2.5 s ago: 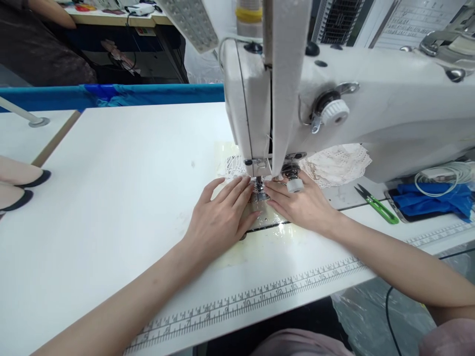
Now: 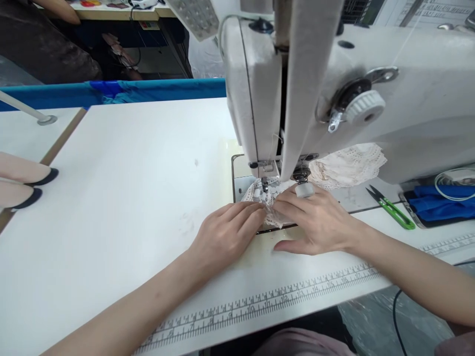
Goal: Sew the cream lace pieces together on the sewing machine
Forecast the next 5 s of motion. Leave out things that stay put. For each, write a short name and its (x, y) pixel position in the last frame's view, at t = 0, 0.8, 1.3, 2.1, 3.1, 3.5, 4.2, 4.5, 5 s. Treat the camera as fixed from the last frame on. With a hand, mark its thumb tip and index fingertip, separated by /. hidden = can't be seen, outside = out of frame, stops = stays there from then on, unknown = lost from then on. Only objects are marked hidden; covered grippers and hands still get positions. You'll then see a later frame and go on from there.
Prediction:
cream lace piece: (269, 203) (269, 211) (268, 204) (260, 186) (252, 177) (249, 172) (248, 168) (243, 173) (242, 243)
left hand: (258, 220)/(264, 216) (261, 224)/(270, 209) (259, 217)/(266, 201) (263, 218)/(269, 203) (267, 217)/(266, 195) (265, 211)/(267, 190) (258, 200)/(257, 179) (259, 212)/(253, 195) (253, 220)/(242, 220)
right hand: (272, 244)/(275, 208) (285, 213)/(274, 214) (284, 209)/(272, 209) (282, 206)/(272, 203) (286, 201)/(272, 199) (283, 199)/(271, 196) (292, 191)/(281, 195) (296, 189)/(290, 198) (277, 208)/(272, 199)

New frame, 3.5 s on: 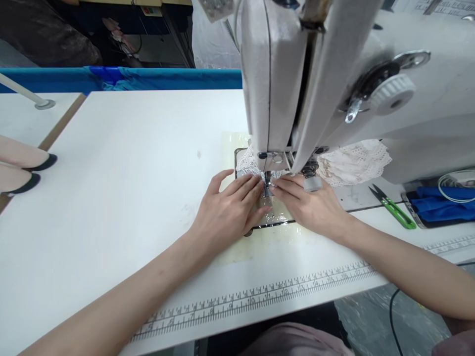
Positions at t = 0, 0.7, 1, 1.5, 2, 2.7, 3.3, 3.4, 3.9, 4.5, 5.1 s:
cream lace piece: (252, 165) (252, 161) (247, 166) (243, 235) (256, 218) (262, 227) (260, 226) (261, 227) (260, 230) (256, 237) (250, 249)
left hand: (268, 205)/(270, 184) (261, 194)/(260, 173) (262, 206)/(255, 189) (255, 214)/(244, 213) (273, 208)/(266, 197) (272, 221)/(258, 213) (260, 208)/(261, 209) (261, 209)/(262, 210) (261, 212)/(264, 211) (262, 216)/(267, 213) (269, 226)/(270, 218)
right hand: (286, 194)/(274, 190) (296, 186)/(284, 190) (299, 184)/(293, 193) (281, 203)/(275, 194) (268, 228)/(270, 219) (277, 205)/(275, 198) (276, 208)/(271, 204) (276, 210)/(270, 204) (273, 217)/(272, 208) (274, 216)/(274, 213) (282, 226)/(282, 236)

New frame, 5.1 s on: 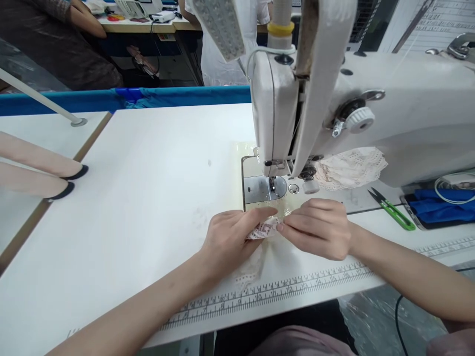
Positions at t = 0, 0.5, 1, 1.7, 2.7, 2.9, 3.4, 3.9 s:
cream lace piece: (258, 245) (259, 247) (263, 220) (263, 212) (263, 206) (260, 196) (266, 194) (266, 188)
left hand: (274, 225)/(274, 218) (273, 219)/(270, 211) (277, 226)/(282, 209) (273, 214)/(280, 197) (273, 210)/(279, 195) (277, 225)/(277, 208) (246, 197)/(262, 200) (272, 190)/(271, 201)
right hand: (286, 225)/(286, 234) (278, 212)/(279, 214) (280, 196)/(283, 203) (292, 201)/(286, 202) (291, 198)/(283, 194) (290, 200)/(278, 200) (283, 197)/(279, 198) (283, 188)/(280, 189)

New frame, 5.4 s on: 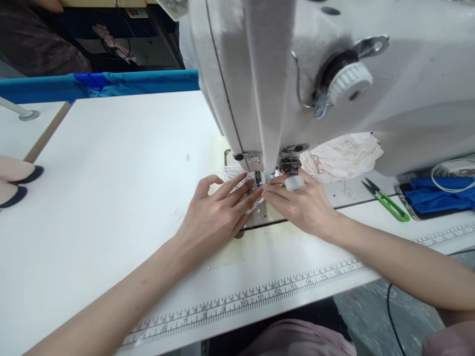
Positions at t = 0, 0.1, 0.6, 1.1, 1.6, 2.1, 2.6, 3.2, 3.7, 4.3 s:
cream lace piece: (237, 182) (235, 180) (235, 184) (235, 180) (234, 175) (228, 171) (257, 215) (265, 202) (269, 202) (270, 193)
left hand: (249, 203)/(263, 194) (250, 203)/(262, 195) (255, 220)/(268, 205) (255, 214)/(265, 199) (256, 208)/(264, 194) (256, 208)/(262, 192) (240, 204)/(245, 196) (238, 205)/(262, 197) (248, 211)/(264, 199) (246, 210)/(264, 199)
right hand: (275, 189)/(269, 197) (275, 191)/(269, 196) (271, 205)/(266, 203) (268, 203)/(266, 197) (266, 198)/(271, 198) (267, 198)/(271, 195) (270, 207)/(262, 211) (265, 206)/(271, 194) (267, 203)/(267, 189) (281, 200)/(268, 198)

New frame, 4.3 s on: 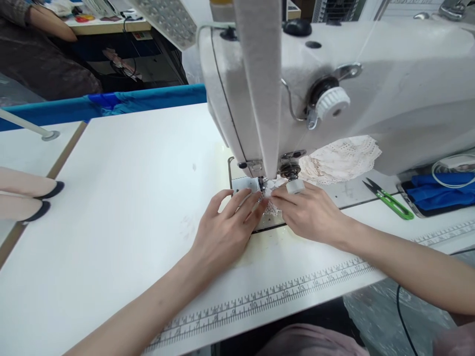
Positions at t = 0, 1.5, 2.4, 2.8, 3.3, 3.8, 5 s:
cream lace piece: (273, 197) (272, 189) (270, 187) (269, 184) (265, 185) (264, 186) (112, 170)
left hand: (251, 214)/(267, 203) (246, 211)/(263, 204) (242, 207)/(260, 196) (242, 202)/(259, 190) (242, 198)/(259, 185) (240, 199)/(257, 186) (133, 142)/(135, 142)
right hand: (284, 202)/(272, 201) (283, 202)/(272, 206) (285, 200)/(270, 201) (284, 198)/(269, 197) (285, 195)/(269, 192) (282, 198)/(272, 191) (268, 239)/(255, 226)

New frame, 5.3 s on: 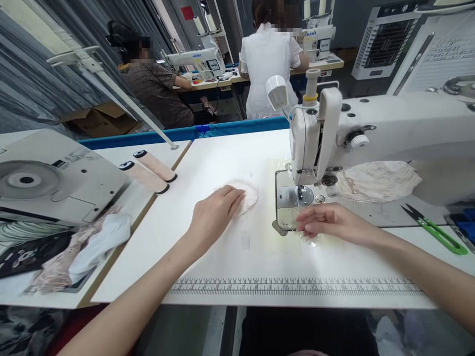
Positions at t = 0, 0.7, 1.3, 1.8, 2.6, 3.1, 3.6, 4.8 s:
cream lace piece: (241, 195) (221, 190) (228, 191) (232, 188) (238, 186) (227, 187) stops
cream lace piece: (377, 181) (377, 181) (377, 181) (377, 181) (357, 177) (297, 235) (306, 250) (301, 248)
left hand: (245, 198)/(247, 197) (229, 193)/(234, 185) (235, 190)/(225, 177) (249, 190)/(234, 176) (247, 183)/(246, 158) (285, 221)/(278, 216) (301, 223)/(294, 221) (295, 223)/(291, 227)
right hand: (306, 228)/(295, 223) (303, 232)/(296, 229) (300, 233)/(295, 233) (301, 232)/(295, 230) (375, 169)/(374, 171) (284, 266)/(287, 268) (307, 223)/(309, 223) (310, 223)/(306, 224)

